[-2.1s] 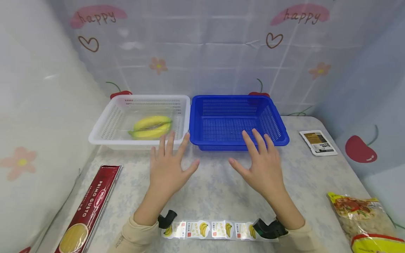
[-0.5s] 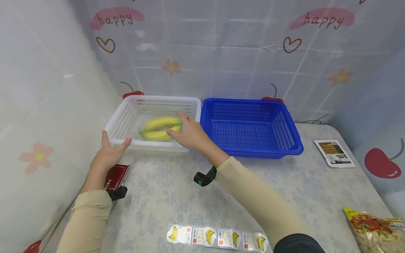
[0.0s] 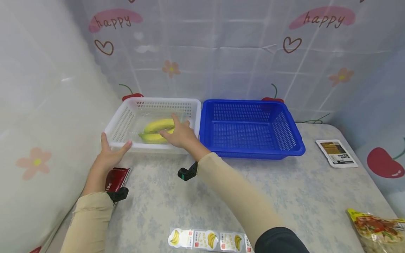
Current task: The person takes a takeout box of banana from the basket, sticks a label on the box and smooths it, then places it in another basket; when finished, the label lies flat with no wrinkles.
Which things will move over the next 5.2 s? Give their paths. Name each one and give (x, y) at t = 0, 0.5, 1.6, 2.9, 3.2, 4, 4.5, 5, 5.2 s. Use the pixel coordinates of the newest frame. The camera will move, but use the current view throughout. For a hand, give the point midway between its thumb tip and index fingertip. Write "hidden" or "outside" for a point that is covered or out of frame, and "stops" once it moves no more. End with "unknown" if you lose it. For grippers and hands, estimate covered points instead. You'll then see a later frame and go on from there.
clear plastic takeout box of bananas: (161, 129) (161, 129) (162, 128) (159, 114) (161, 116) (173, 132) (181, 138) (186, 144) (188, 147)
right hand: (168, 121) (172, 120) (177, 115) (185, 103) (189, 105) (204, 120) (213, 127) (218, 134) (220, 136)

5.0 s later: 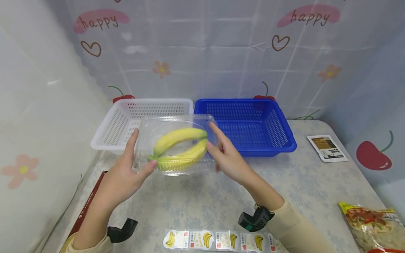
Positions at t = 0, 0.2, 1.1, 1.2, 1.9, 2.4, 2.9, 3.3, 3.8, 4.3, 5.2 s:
clear plastic takeout box of bananas: (177, 145) (179, 147) (193, 165) (195, 169) (206, 185) (215, 188) (227, 186) (233, 185) (238, 182) stops
left hand: (148, 146) (152, 150) (168, 169) (170, 172) (182, 189) (192, 193) (205, 189) (212, 185) (218, 182) stops
right hand: (209, 133) (212, 135) (224, 158) (226, 162) (236, 182) (244, 187) (254, 186) (261, 185) (267, 181) (269, 179) (271, 176)

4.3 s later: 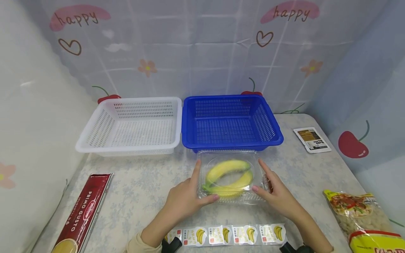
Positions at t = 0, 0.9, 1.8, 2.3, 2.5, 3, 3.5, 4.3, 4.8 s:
banana label sticker: (174, 235) (174, 235) (174, 235) (174, 235) (174, 235) (174, 235) (170, 233) (164, 230) (167, 226)
left hand: (210, 177) (209, 176) (167, 214) (164, 232) (165, 235) (165, 232) (166, 230) (159, 226) (162, 223)
right hand: (258, 173) (260, 170) (224, 196) (188, 223) (180, 224) (175, 229) (175, 230) (174, 230) (172, 224)

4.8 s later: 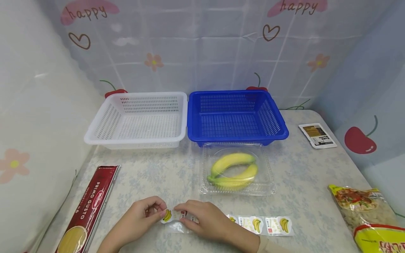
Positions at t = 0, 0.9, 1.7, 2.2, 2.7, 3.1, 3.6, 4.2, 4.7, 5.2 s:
banana label sticker: (174, 215) (202, 183) (232, 163) (238, 160) stops
left hand: (169, 213) (195, 180) (228, 162) (236, 159) (234, 159) (233, 160) (231, 164) (229, 166) (229, 164) (219, 166)
right hand: (178, 215) (206, 183) (236, 161) (243, 158) (242, 159) (243, 160) (247, 163) (247, 164) (249, 163) (272, 142)

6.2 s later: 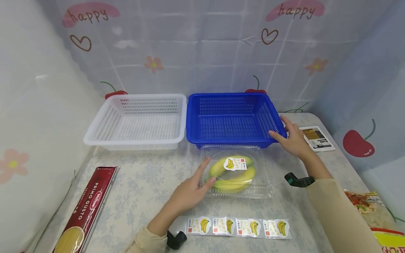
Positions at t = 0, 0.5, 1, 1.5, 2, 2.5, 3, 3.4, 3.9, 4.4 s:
clear plastic takeout box of bananas: (234, 172) (234, 172) (233, 176) (234, 187) (232, 175) (229, 134) (233, 109) (233, 110) (233, 118) (232, 121)
banana label sticker: (235, 164) (235, 165) (235, 169) (235, 179) (230, 166) (229, 126) (233, 100) (234, 102) (235, 110) (234, 113)
left hand: (214, 168) (214, 169) (212, 174) (208, 183) (198, 170) (199, 131) (206, 105) (212, 104) (216, 107) (217, 111)

